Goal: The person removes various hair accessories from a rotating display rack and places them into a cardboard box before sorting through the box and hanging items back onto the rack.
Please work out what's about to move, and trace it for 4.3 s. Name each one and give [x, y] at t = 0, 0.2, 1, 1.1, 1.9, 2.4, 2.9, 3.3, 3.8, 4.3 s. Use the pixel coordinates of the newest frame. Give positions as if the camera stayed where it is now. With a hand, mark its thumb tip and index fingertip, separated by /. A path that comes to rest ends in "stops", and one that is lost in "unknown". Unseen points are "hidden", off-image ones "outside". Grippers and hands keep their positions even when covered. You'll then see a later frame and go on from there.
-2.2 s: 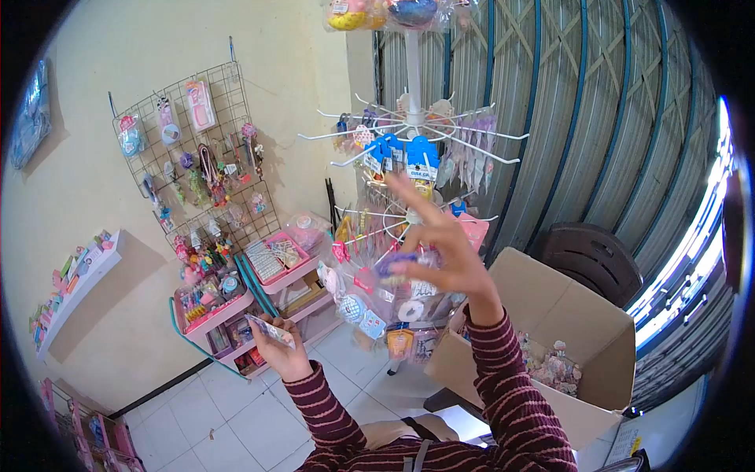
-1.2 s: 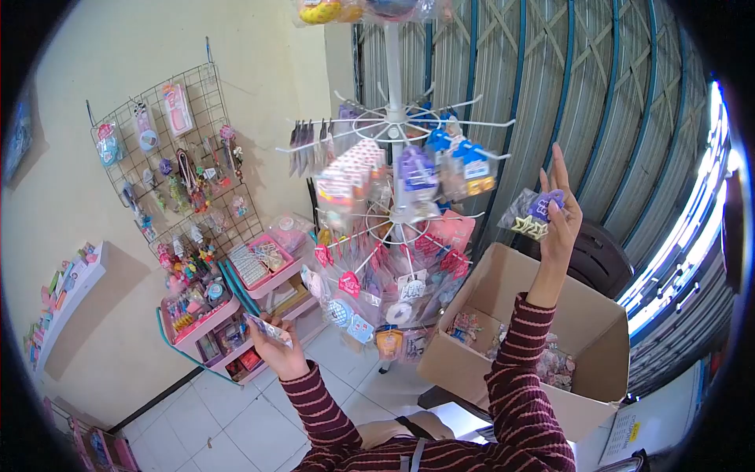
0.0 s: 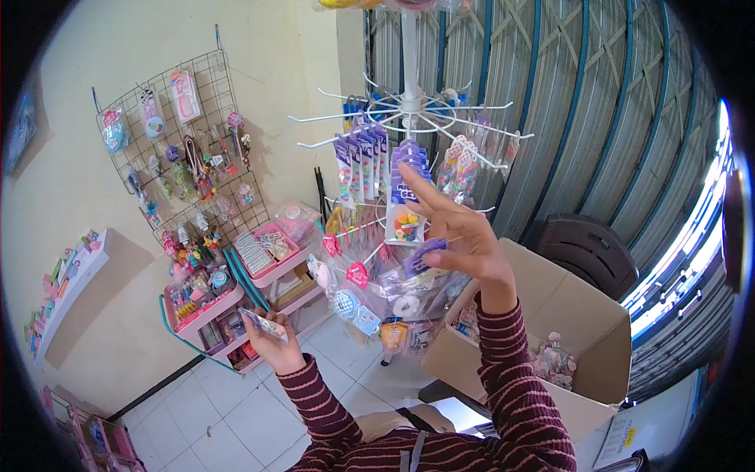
white rotating display rack: [409, 171] [409, 171] [410, 147] [410, 147] [412, 145] [411, 138] [409, 148] stops
yellow star clips on purple card: [419, 262] [434, 262] [553, 175] [558, 149] outside outside outside outside outside hidden
clear clip packet with purple card: [265, 326] [260, 328] [253, 330] [252, 330] [227, 357] [216, 368] [224, 363] [233, 354] [269, 331] [461, 230]
left hand: [239, 315]/[256, 312] [237, 318]/[251, 316] [229, 321]/[244, 315] [229, 322]/[242, 316] [208, 350]/[218, 344] [197, 361]/[204, 354] [206, 356]/[213, 348] [215, 343]/[223, 338] [262, 319]/[260, 308] [408, 232]/[371, 206]
right hand: [424, 272]/[440, 254] [444, 264]/[460, 251] [564, 161]/[557, 143] [571, 135]/[564, 104] outside outside outside outside [292, 333]/[287, 311] [469, 231]/[464, 240]

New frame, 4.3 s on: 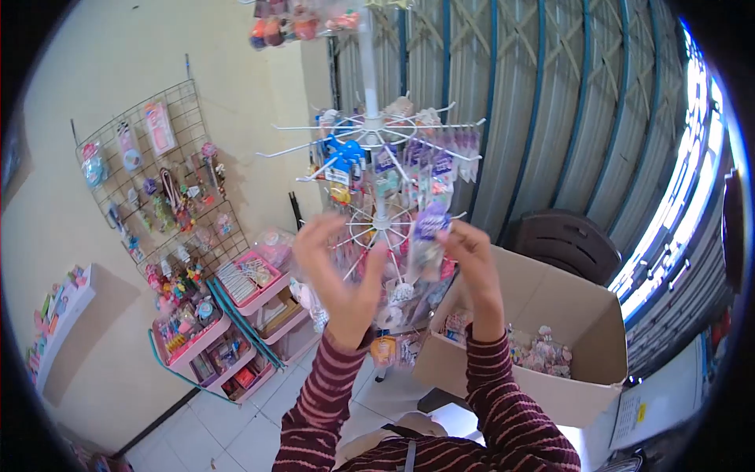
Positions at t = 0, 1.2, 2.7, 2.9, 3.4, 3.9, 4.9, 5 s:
clear clip packet with purple card: [429, 236] [421, 269] [356, 206] stops
orange clip packet with pink dotted card: hidden hidden hidden hidden hidden hidden [503, 241] [486, 244]
left hand: [376, 242]/[339, 221] [288, 179]/[278, 173] [430, 291]/[423, 283] [522, 274]/[517, 263] [458, 326]/[456, 321] [449, 339]/[446, 337] [460, 263]/[476, 259] [453, 268]/[468, 263]
right hand: [437, 237]/[434, 246] [434, 261]/[431, 268] [496, 291]/[490, 291] [524, 290]/[520, 291] [501, 323]/[498, 323] [469, 319]/[470, 319] [520, 252]/[524, 243] [505, 257]/[509, 248]

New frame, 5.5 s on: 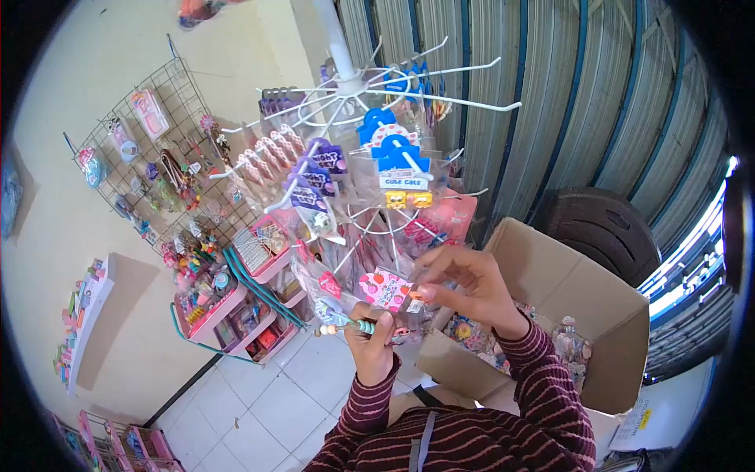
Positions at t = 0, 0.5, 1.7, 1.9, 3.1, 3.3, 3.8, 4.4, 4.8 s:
orange clip packet with pink dotted card: [393, 291] [424, 258] [302, 290] [406, 259] [370, 347] [353, 335] [263, 325] [193, 273] hidden
teal spiral hair tie on pink card: [368, 328] [340, 333] [315, 345] [311, 348] [299, 349] [288, 348] [294, 342] [283, 340] [301, 335]
left hand: [386, 313]/[379, 323] [332, 315]/[346, 323] [294, 323]/[309, 332] [290, 326]/[306, 337] [285, 327]/[299, 340] [270, 328]/[284, 338] [277, 322]/[292, 334] [265, 322]/[278, 330] [283, 314]/[296, 325]
right hand: [427, 292]/[425, 278] [414, 287]/[421, 261] [329, 295]/[332, 278] [409, 272]/[413, 239] [375, 366]/[373, 300] [351, 353]/[364, 323] [273, 334]/[286, 317] [207, 273]/[210, 256] unknown

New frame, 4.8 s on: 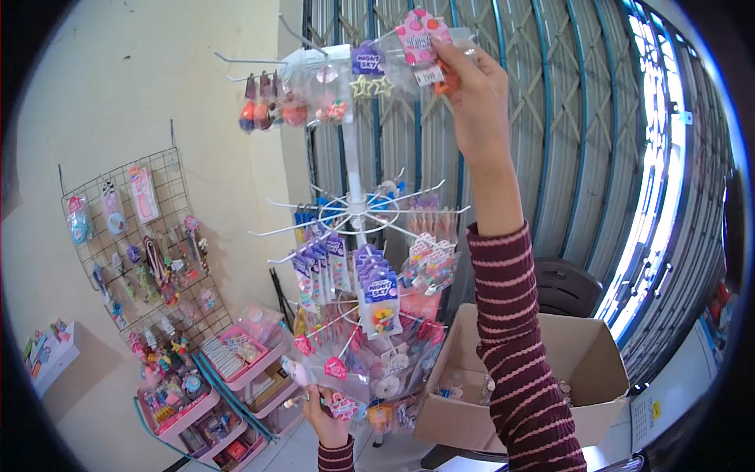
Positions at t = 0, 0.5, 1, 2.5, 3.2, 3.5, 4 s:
orange clip packet with pink dotted card: [427, 50] [440, 33] [460, 37] [404, 62] hidden hidden hidden
teal spiral hair tie on pink card: [327, 402] [316, 408] [314, 409] [322, 409] [256, 419] [223, 426] [186, 340]
left hand: [308, 385]/[320, 395] [299, 392]/[308, 396] [301, 392]/[307, 396] [306, 392]/[316, 398] [225, 417]/[241, 411] [199, 432]/[207, 425] [183, 346]/[183, 341]
right hand: [440, 47]/[433, 48] [453, 22]/[444, 27] [460, 24]/[465, 36] [411, 56]/[406, 66] [283, 410]/[280, 395] [245, 424]/[250, 425] [192, 337]/[192, 333]

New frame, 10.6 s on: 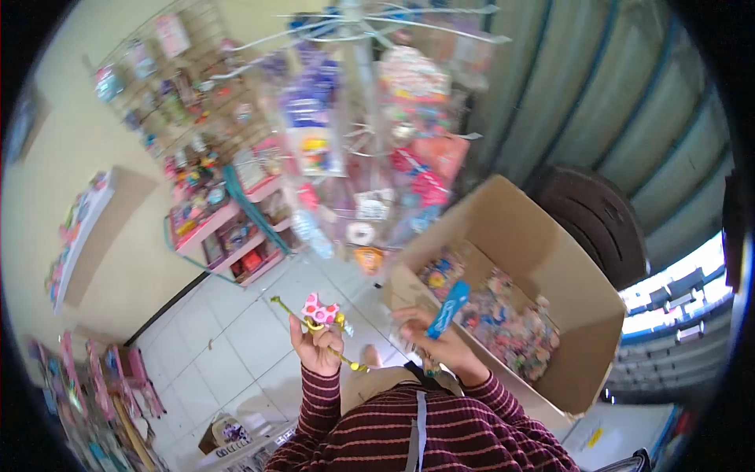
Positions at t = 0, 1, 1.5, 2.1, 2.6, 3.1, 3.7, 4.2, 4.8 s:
yellow spiral hair tie on pink card: [320, 321] [190, 274] [168, 195] [182, 155] [191, 143] [193, 142] [192, 142] [190, 127] [226, 71]
large blue snap clip with charm: [447, 310] [232, 150] [216, 81] [204, 59] [217, 58] stops
left hand: [295, 312]/[304, 311] [180, 271]/[185, 263] [161, 195]/[163, 189] [177, 156]/[181, 151] [188, 141]/[191, 138] [188, 141]/[192, 138] [187, 140]/[192, 137] [187, 127]/[190, 127] [202, 131]/[209, 127]
right hand: [406, 332]/[398, 320] [214, 158]/[215, 161] [206, 89]/[212, 100] [195, 68]/[205, 73] [209, 65]/[221, 71] [191, 74]/[197, 69] [200, 76]/[204, 75] [190, 127]/[194, 122] [227, 66]/[230, 63]

